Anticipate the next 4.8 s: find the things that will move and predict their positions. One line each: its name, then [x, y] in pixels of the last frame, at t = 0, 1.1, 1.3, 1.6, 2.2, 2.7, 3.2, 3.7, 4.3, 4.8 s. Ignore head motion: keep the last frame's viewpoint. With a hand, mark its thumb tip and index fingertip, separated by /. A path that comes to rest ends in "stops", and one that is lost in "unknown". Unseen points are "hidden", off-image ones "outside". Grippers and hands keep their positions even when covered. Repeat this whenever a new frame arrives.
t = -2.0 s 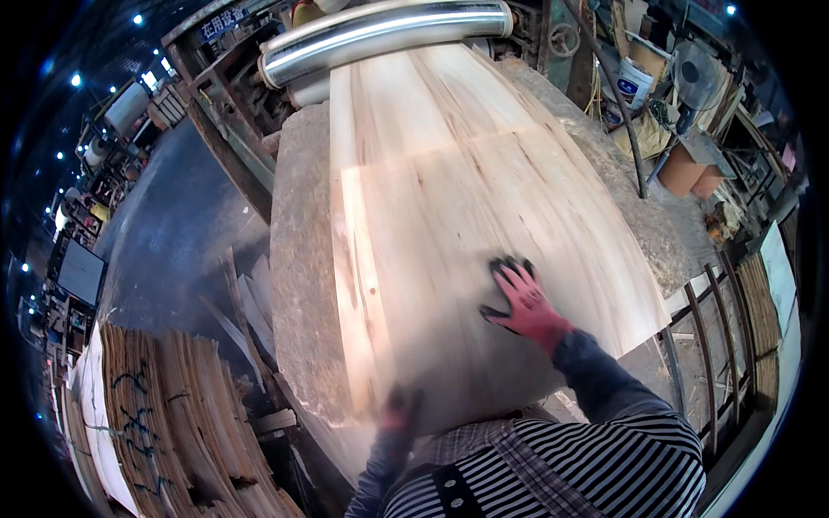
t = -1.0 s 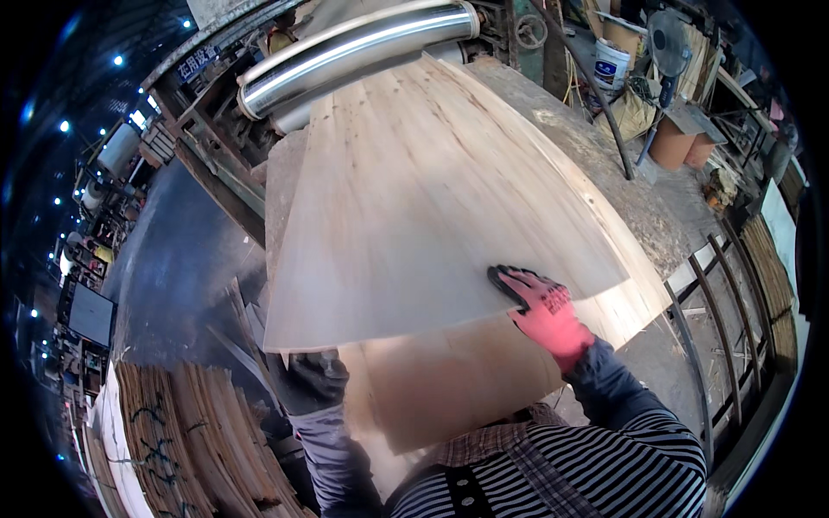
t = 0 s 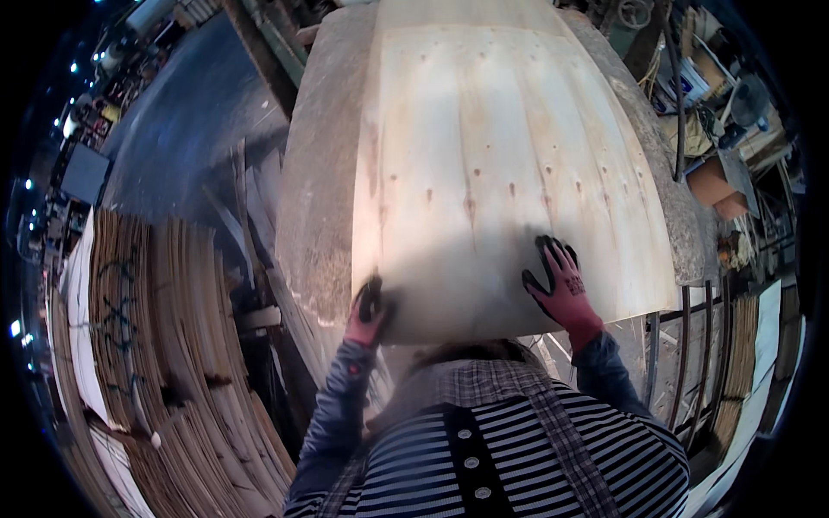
pale veneer sheet with a row of knots: [492, 175] [453, 218] [516, 105] [494, 41] outside hidden hidden hidden hidden hidden
pale veneer sheet with long brown streak: hidden hidden [488, 308] [488, 308] [511, 143] [507, 137] [501, 52] [490, 11] hidden hidden
veneer sheet with brown patch and ragged edge: hidden hidden hidden hidden hidden hidden [492, 246] [509, 173] [516, 170] [506, 67]
left hand: [389, 308]/[374, 285] [384, 334]/[394, 297] [408, 320]/[375, 293] [400, 321]/[382, 295] [417, 289]/[422, 270] [390, 326]/[386, 303] [384, 303]/[369, 280] [385, 307]/[384, 292] [418, 310]/[382, 275] [410, 308]/[385, 271]
right hand: [528, 282]/[543, 242] [567, 339]/[582, 313] [551, 274]/[551, 236] [500, 164]/[497, 132] [514, 346]/[524, 294] [568, 360]/[575, 327] [527, 188]/[528, 156] [480, 252]/[490, 198] [589, 357]/[600, 324] [513, 206]/[517, 169]

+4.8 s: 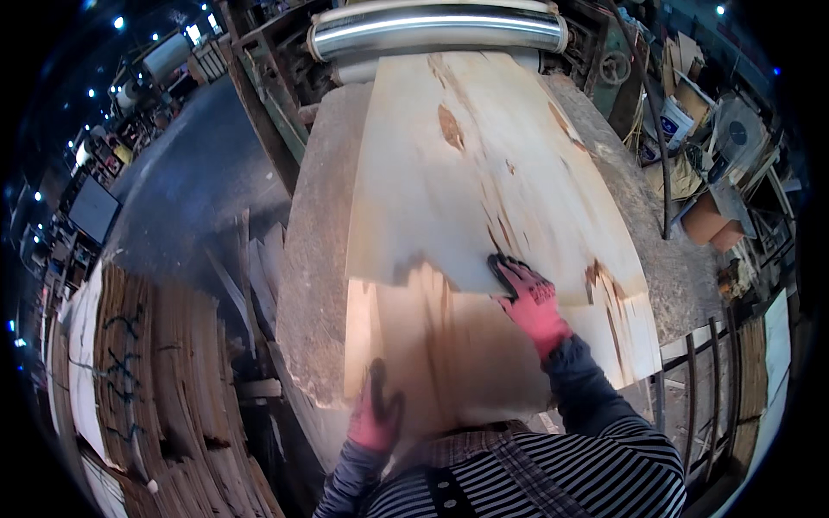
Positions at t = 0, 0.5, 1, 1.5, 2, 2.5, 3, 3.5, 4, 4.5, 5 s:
veneer sheet with brown patch and ragged edge: [486, 168] [477, 111] hidden hidden hidden hidden hidden hidden hidden hidden hidden
pale veneer sheet with dark streaks: [473, 350] [497, 270] [470, 285] [465, 183] [461, 114] [440, 82] hidden hidden hidden hidden hidden
tan and white banded veneer sheet: hidden hidden hidden [470, 376] [470, 376] [482, 261] [502, 217] [495, 132] [459, 102] hidden hidden
tan and white banded veneer sheet with knots: hidden hidden hidden hidden hidden hidden [456, 406] [456, 406] [493, 261] [495, 245] [478, 205]
left hand: [400, 398]/[376, 365] [376, 391]/[367, 368] [417, 408]/[426, 362] [381, 386]/[363, 364] [362, 377]/[366, 368] [423, 379]/[427, 351] [404, 398]/[377, 371] [377, 392]/[353, 366] [419, 361]/[394, 328] [367, 381]/[371, 348] [371, 399]/[359, 378]
right hand: [498, 299]/[501, 263] [461, 344]/[467, 295] [554, 431]/[570, 401] [511, 334]/[508, 295] [448, 272]/[462, 229] [523, 431]/[541, 397] [508, 384]/[521, 342] [469, 237]/[479, 211] [488, 432]/[496, 387] [506, 436]/[519, 400] [480, 379]/[478, 348]

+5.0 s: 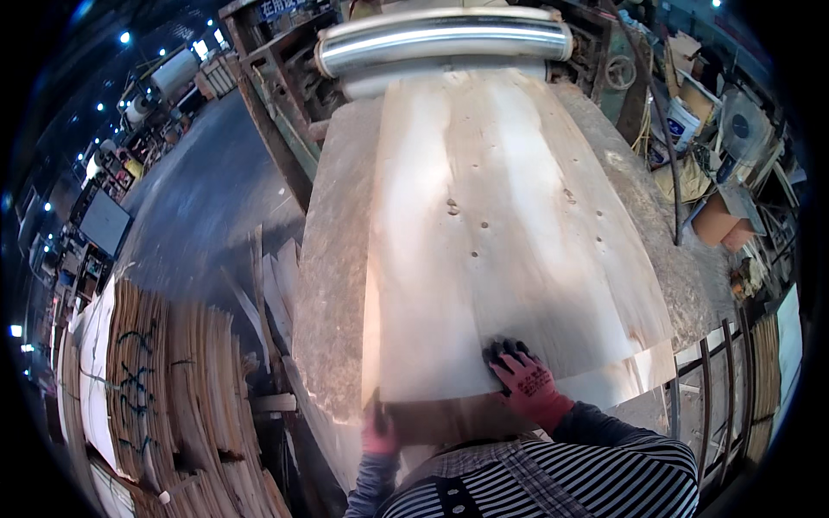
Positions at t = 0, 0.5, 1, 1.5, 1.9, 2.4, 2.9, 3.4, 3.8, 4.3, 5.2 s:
tan and white banded veneer sheet with knots: [492, 220] [515, 213] stops
narrow veneer strip: hidden [325, 376] [325, 376] [340, 380] [305, 349] [211, 308] [191, 280] [182, 223] [188, 165] [205, 119] [247, 94]
left hand: [388, 414]/[376, 394] [347, 454]/[330, 441] [359, 445]/[359, 448] [354, 410]/[348, 417] [337, 389]/[343, 394] [190, 341]/[192, 328] [142, 285]/[147, 276] [117, 177]/[128, 167] [149, 121]/[162, 113] [180, 95]/[187, 89] [232, 82]/[244, 85]
right hand: [496, 394]/[494, 364] [427, 395]/[412, 354] [352, 372]/[334, 344] [358, 372]/[345, 344] unknown

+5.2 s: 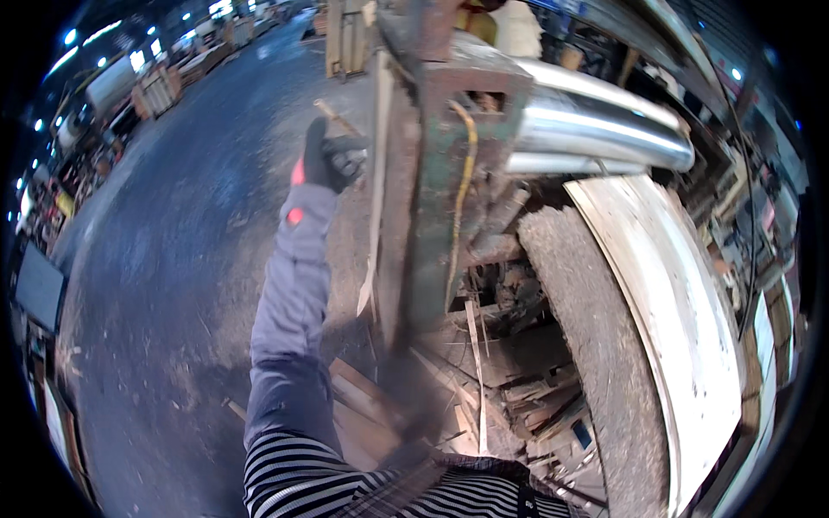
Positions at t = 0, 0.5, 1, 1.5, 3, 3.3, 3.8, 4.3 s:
tan and white banded veneer sheet with knots: [680, 311] [680, 311] [680, 311] [680, 311] [692, 375] [686, 381] [694, 379] [694, 379]
left hand: [321, 119]/[359, 140] [605, 396]/[622, 379] [662, 475]/[677, 465] [684, 487]/[695, 478] [673, 501]/[680, 491] outside unknown
right hand: [556, 490]/[561, 483] outside/[648, 516] unknown

